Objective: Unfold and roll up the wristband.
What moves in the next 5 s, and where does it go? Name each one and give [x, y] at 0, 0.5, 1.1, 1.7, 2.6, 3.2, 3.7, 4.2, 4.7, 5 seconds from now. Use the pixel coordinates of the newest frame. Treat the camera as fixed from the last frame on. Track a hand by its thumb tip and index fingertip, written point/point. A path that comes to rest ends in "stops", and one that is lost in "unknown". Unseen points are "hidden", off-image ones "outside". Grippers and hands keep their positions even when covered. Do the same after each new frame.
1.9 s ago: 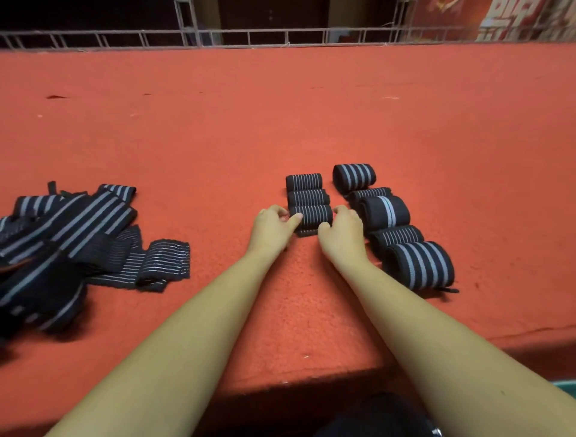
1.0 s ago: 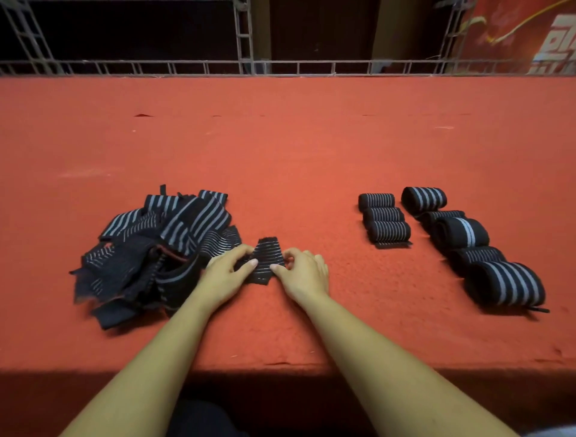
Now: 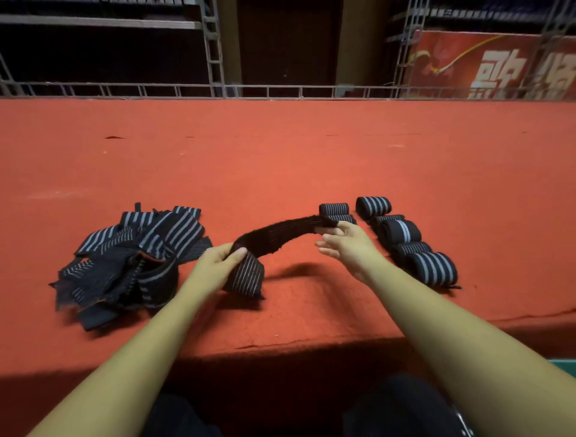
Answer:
black pinstriped wristband: [270, 237] [283, 272] [276, 270] [269, 270] [273, 298] [270, 291] stops
black wristband with wide gray stripes: [157, 281] [157, 281] [157, 281] [157, 281] [157, 281] [176, 279] [222, 268] [239, 281] [245, 287] [241, 304]
left hand: [246, 251]/[247, 261] [265, 287]/[264, 273] [264, 288]/[264, 271] [260, 290]/[264, 279] [266, 314]/[255, 299] [172, 279]/[171, 270] [186, 286]/[181, 281] [225, 310]/[199, 320] [233, 330]/[237, 327] [201, 293]/[203, 299]
right hand: [326, 240]/[320, 230] [334, 243]/[335, 232] [299, 221]/[298, 218] [277, 279]/[286, 259] [276, 282]/[282, 266] [184, 287]/[185, 251] [239, 266]/[249, 260] [274, 316]/[269, 309] [270, 325]/[263, 314] [269, 336]/[261, 325]

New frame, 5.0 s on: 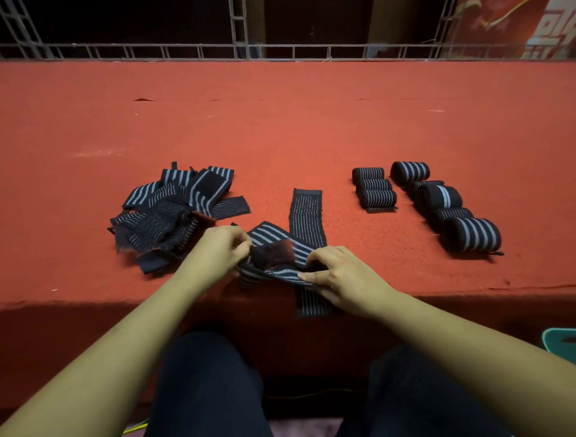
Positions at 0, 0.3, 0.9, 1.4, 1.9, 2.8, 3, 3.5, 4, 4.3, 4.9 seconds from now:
black wristband with wide gray stripes: [279, 257] [272, 240] [276, 213] [279, 216] [289, 189] [274, 239] [275, 241] [275, 238] [269, 233] [267, 257] [267, 257]
left hand: [245, 243]/[247, 249] [219, 208]/[228, 211] [281, 174]/[283, 173] [272, 189]/[285, 189] [267, 235]/[276, 217] [269, 236]/[267, 229] [267, 236]/[263, 224] [266, 234]/[260, 218] [260, 235]/[257, 225] [259, 239]/[255, 227] [157, 210]/[158, 203]
right hand: [309, 284]/[300, 275] [301, 289]/[303, 271] [288, 163]/[285, 173] [302, 165]/[303, 180] [316, 141]/[325, 133] [286, 170]/[291, 170] [291, 164]/[291, 167] [285, 178]/[292, 172] [271, 231]/[278, 216] stops

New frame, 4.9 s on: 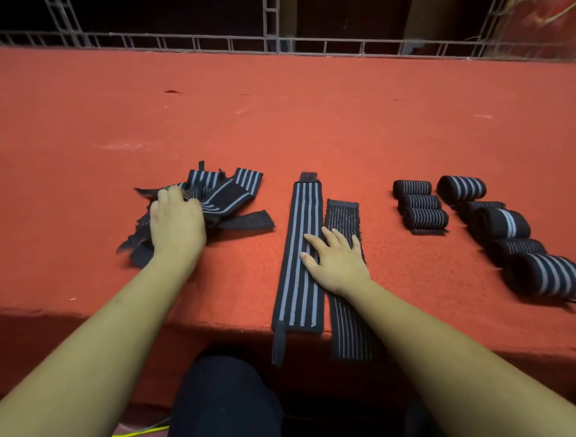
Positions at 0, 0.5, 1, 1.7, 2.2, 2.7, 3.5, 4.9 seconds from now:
gray-striped wristband with black patch: [227, 196] [252, 209] [260, 221] [300, 219] [329, 244] [346, 204] [353, 206] [321, 250]
left hand: [182, 219]/[183, 211] [245, 235]/[238, 234] [239, 272]/[237, 235] [242, 264]/[242, 254] [326, 226]/[325, 181] [348, 188]/[320, 206] [374, 161]/[371, 167] [291, 288]/[283, 291]
right hand: [303, 251]/[308, 233] [242, 227]/[244, 236] [274, 229]/[265, 236] [328, 219]/[334, 221] [330, 234]/[319, 226] [381, 181]/[377, 179] [401, 156]/[397, 172] [341, 200]/[340, 188]

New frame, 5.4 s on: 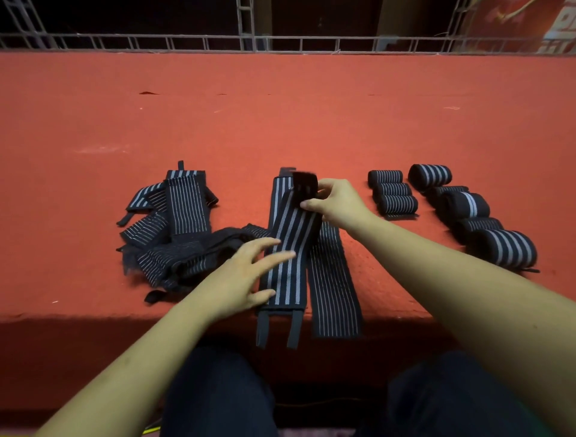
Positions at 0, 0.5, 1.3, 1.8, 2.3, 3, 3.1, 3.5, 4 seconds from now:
black wristband with wide gray stripes: [279, 198] [279, 198] [279, 198] [270, 191] [275, 205] [286, 257] [287, 256] [303, 231] [302, 258]
gray-striped wristband with black patch: [292, 241] [287, 246] [291, 251] [290, 243] [297, 214] [310, 230] [313, 228] [324, 223] [321, 204]
left hand: [275, 293]/[291, 255] [286, 272]/[289, 249] [287, 269]/[284, 241] [287, 267]/[284, 241] [285, 265]/[281, 248] [281, 185]/[301, 195] [290, 182]/[303, 198] [295, 184]/[300, 179] [295, 175]/[305, 153]
right hand: [302, 203]/[302, 195] [298, 196]/[299, 200] [291, 181]/[295, 178] [286, 171]/[287, 168] [298, 137]/[299, 139] [317, 199]/[317, 199] [322, 199]/[320, 199] [336, 199]/[335, 197] [341, 157]/[333, 171]

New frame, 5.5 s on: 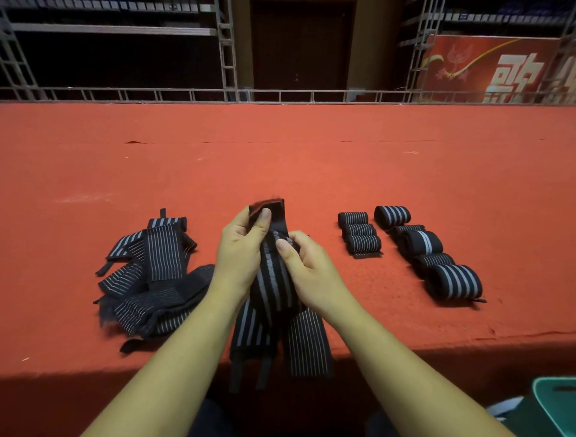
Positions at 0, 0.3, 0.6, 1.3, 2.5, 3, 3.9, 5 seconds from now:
black wristband with wide gray stripes: [255, 320] [256, 316] [256, 317] [257, 331] [263, 322] [277, 291] [290, 279] [291, 272]
gray-striped wristband with black patch: [275, 275] [287, 264] [289, 272] [291, 268] [290, 259] [285, 255] [290, 269] [291, 267]
left hand: [269, 208]/[279, 208] [282, 228]/[290, 212] [268, 234]/[292, 229] [290, 238]/[296, 233] [286, 206]/[294, 204] [279, 222]/[266, 180] [276, 209]/[281, 222] [285, 236]/[280, 232]
right hand: [277, 239]/[274, 251] [296, 226]/[289, 213] [304, 242]/[293, 230] [304, 233]/[292, 213] [289, 216]/[302, 213] [295, 201]/[300, 184] [296, 208]/[305, 215] [295, 223]/[306, 228]

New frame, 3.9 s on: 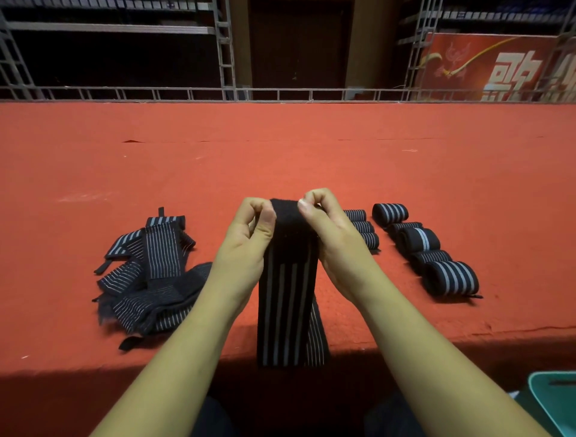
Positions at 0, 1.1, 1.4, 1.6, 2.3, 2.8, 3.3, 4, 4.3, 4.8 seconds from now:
black wristband with wide gray stripes: [287, 275] [289, 268] [290, 255] [290, 255] [298, 252] [311, 246] [368, 256] [377, 261] [384, 262] [384, 262]
gray-striped wristband with black patch: [288, 266] [289, 263] [290, 251] [290, 251] [298, 249] [311, 246] [368, 256] [377, 261] [384, 262] [384, 262]
black pinstriped wristband: [186, 285] [186, 285] [186, 285] [186, 285] [186, 285] [186, 285] [186, 285] [186, 285] [186, 285] [217, 286]
left hand: [274, 206]/[278, 218] [282, 232]/[277, 228] [281, 245]/[263, 198] [280, 249]/[273, 207] [274, 226]/[288, 235] [297, 255]/[287, 219] [369, 263]/[352, 242] [351, 254]/[343, 250] [250, 264]/[252, 263] [199, 278]/[200, 289]
right hand: [293, 204]/[302, 211] [292, 219]/[303, 225] [293, 228]/[301, 202] [297, 232]/[305, 197] [306, 223]/[314, 230] [312, 249]/[329, 216] [374, 259]/[388, 238] [390, 263]/[393, 250] [315, 266]/[319, 251] [241, 276]/[256, 269]

